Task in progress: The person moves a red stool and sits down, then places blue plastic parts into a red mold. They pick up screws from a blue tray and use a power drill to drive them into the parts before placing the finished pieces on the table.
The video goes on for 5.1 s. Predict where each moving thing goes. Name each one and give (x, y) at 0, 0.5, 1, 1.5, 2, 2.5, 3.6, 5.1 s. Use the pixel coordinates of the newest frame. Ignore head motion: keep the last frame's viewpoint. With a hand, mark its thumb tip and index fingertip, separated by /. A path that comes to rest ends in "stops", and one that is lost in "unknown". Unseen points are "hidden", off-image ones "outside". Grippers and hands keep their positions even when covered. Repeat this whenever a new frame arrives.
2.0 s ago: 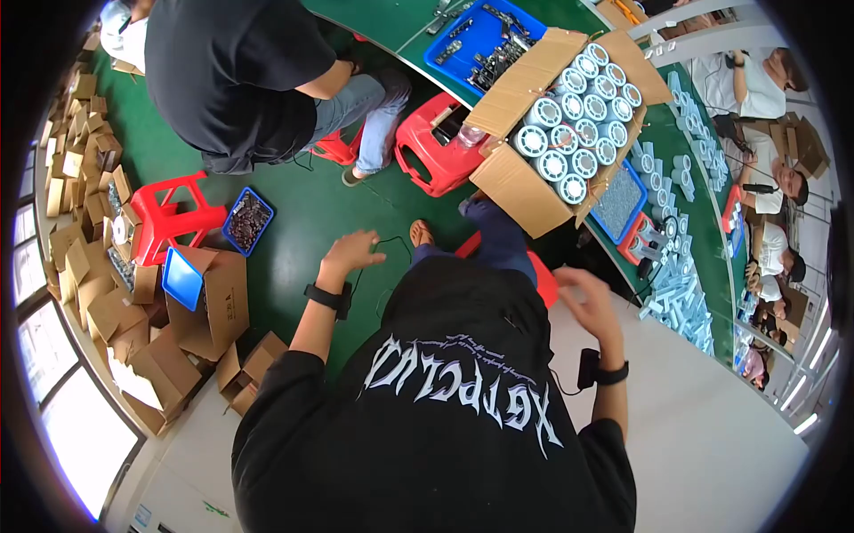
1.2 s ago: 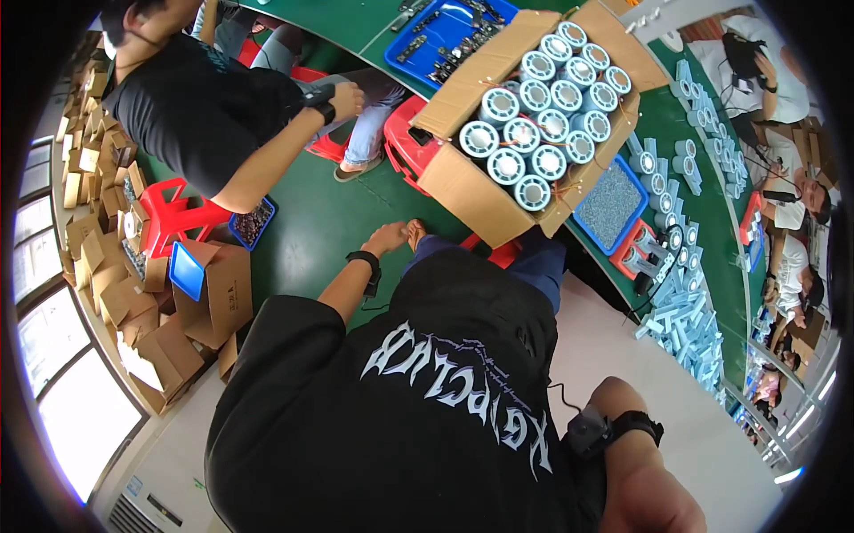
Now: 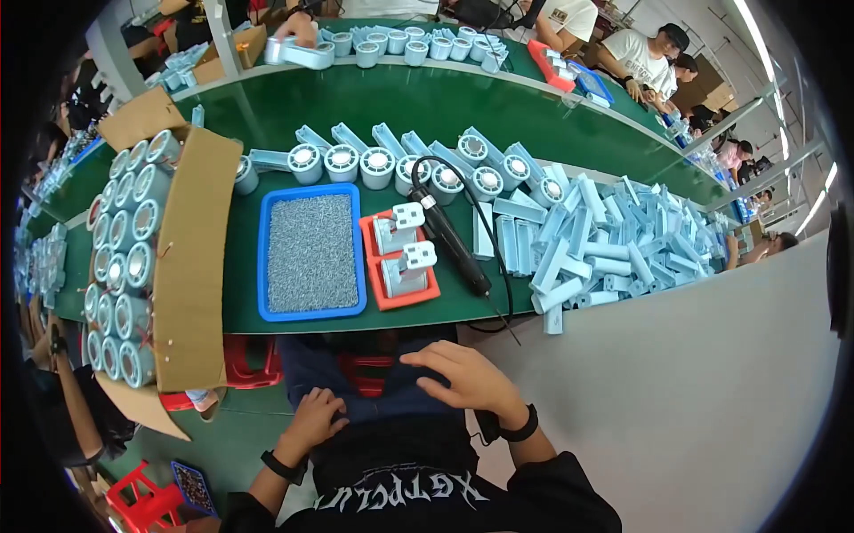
red plastic stool: (367, 374) (367, 374) (369, 373) (372, 371) (375, 369) hidden (360, 357) (360, 357)
left hand: (345, 420)/(345, 408) (363, 443)/(368, 434) (352, 459)/(357, 437) (341, 458)/(344, 440) (380, 359)/(376, 347) (392, 374)/(386, 367) (419, 420)/(436, 396) (347, 286)/(355, 282)
right hand: (421, 389)/(405, 364) (438, 384)/(432, 370) (410, 376)/(403, 360) (414, 375)/(408, 358) (434, 354)/(433, 341) (451, 422)/(449, 427) (414, 427)/(405, 403) (380, 408)/(349, 356)

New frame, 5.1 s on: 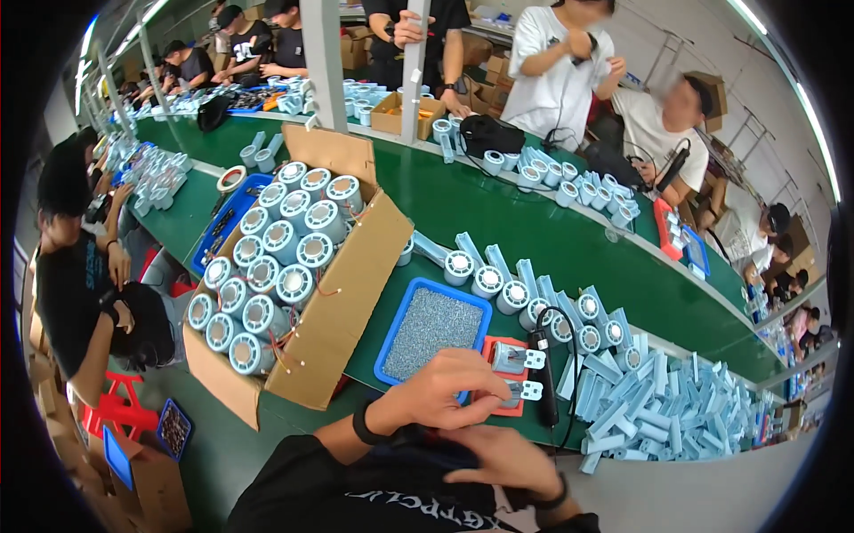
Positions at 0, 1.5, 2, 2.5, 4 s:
left hand: (490, 395)/(500, 397) (553, 483)/(550, 451) (549, 473)/(545, 435) (490, 421)/(493, 386) (388, 356)/(380, 340)
right hand: (451, 477)/(447, 433) (567, 389)/(569, 390) (583, 365)/(587, 364) (567, 381)/(574, 363) (509, 405)/(518, 386)

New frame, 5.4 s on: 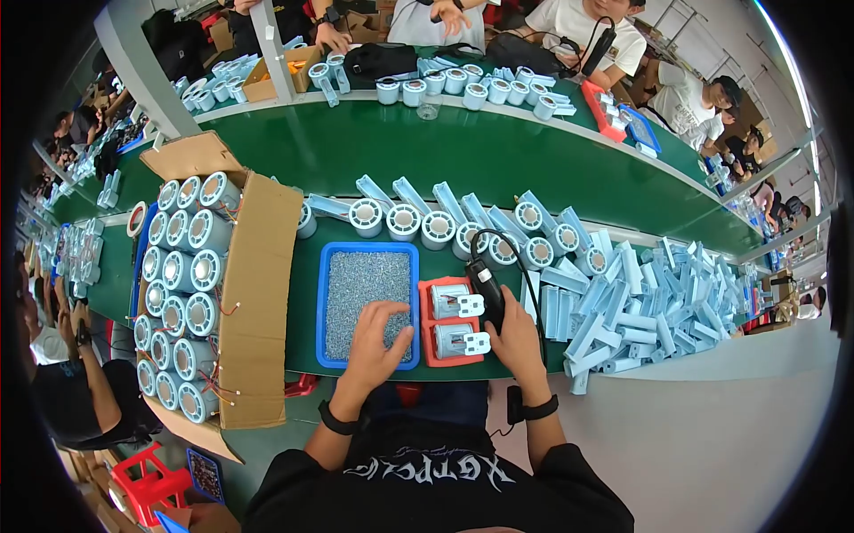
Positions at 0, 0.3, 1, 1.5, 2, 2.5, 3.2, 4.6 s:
black electric screwdriver: (490, 296) (488, 293) (616, 308) (593, 326) (597, 333) (606, 333) (597, 319) (493, 313)
left hand: (410, 331)/(406, 311) (421, 334)/(412, 305) (447, 358)/(445, 298) (445, 358)/(440, 306) (454, 361)/(458, 330) (457, 362)/(460, 331) (428, 323)/(425, 295) (466, 351)/(461, 322)
right hand: (492, 324)/(507, 289) (488, 317)/(502, 283) (618, 314)/(624, 259) (596, 378)/(602, 280) (597, 384)/(599, 297) (626, 383)/(625, 295) (611, 367)/(608, 277) (479, 330)/(496, 294)

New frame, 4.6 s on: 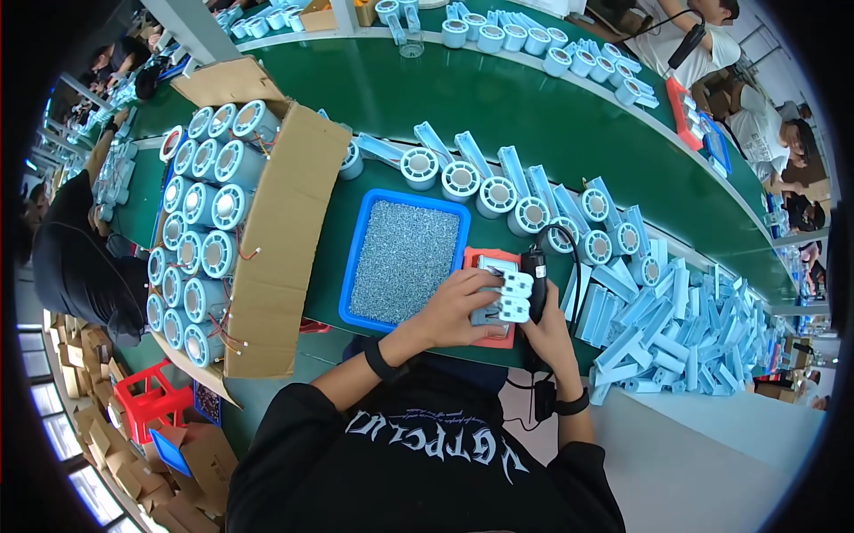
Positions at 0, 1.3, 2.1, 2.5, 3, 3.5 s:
black electric screwdriver: (534, 296) (532, 297) (530, 319) stops
light blue fan housing: (499, 310) (422, 15) (440, 21) (423, 14) (423, 14) hidden
light blue fan housing: (504, 280) outside (457, 6) (453, 20) (453, 20) hidden
clear plastic cup: (411, 44) (411, 44) (411, 44) (394, 18) outside (625, 271)
left hand: (498, 333)/(500, 301) outside outside (369, 36)/(358, 22) (375, 8)/outside (619, 303)/(699, 252)
right hand: (516, 312)/(542, 277) (510, 325)/(525, 288) (504, 359)/(514, 323) (507, 345)/(517, 311) (506, 335)/(518, 301) (674, 316)/(688, 231)

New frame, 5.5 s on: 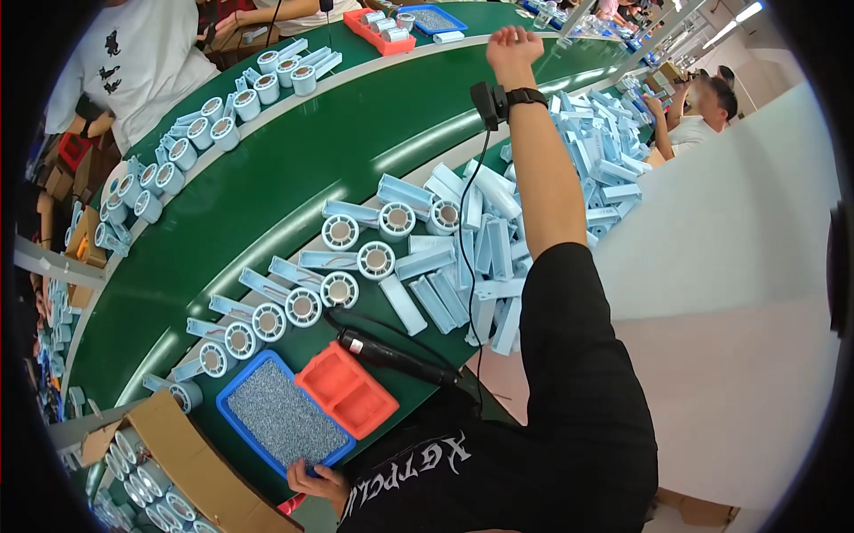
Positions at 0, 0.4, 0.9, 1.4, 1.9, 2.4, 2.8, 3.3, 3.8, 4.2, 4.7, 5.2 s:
red plastic stool: hidden hidden hidden hidden hidden (461, 421) (438, 397) (441, 420) (440, 420) (440, 419) (414, 439) (404, 437)
left hand: (315, 465)/(298, 461) (316, 455)/(303, 452) (310, 451)/(298, 449) (302, 457)/(286, 456) (395, 442)/(402, 434) (419, 414)/(426, 387) (399, 396)/(419, 376) (408, 394)/(427, 374) (422, 398)/(432, 378) (410, 395)/(421, 376) (420, 397)/(426, 375) (425, 400)/(419, 376)
right hand: (529, 30)/(515, 25) (426, 366)/(412, 354) (458, 359)/(456, 339) unknown

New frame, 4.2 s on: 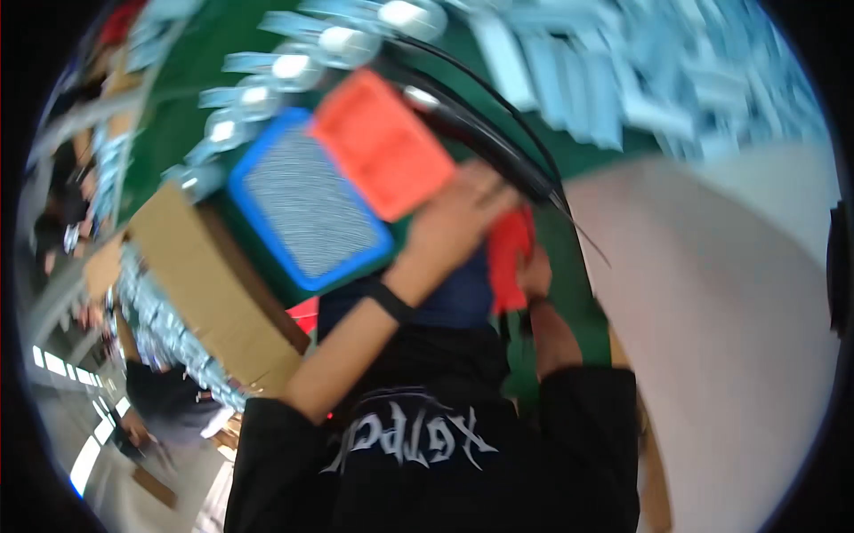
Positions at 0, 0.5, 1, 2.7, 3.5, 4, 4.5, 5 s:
red plastic stool: (508, 253) (472, 267) (462, 260) (431, 268) (469, 260) stops
light blue plastic handle covers: hidden hidden hidden (491, 111) (496, 110) (496, 119) (539, 163) (586, 301)
left hand: (481, 212)/(504, 190) (493, 218)/(510, 191) (499, 225)/(501, 188) (373, 286)/(371, 275) (427, 273)/(402, 265) (432, 273)/(409, 263) (416, 296)/(399, 290) (396, 400)/(401, 397)
right hand: (512, 251)/(527, 237) (512, 255)/(526, 241) (531, 260)/(534, 248) (506, 192)/(505, 185) (507, 122)/(505, 103) (510, 132)/(505, 114) (535, 189)/(543, 166) (587, 317)/(596, 290)

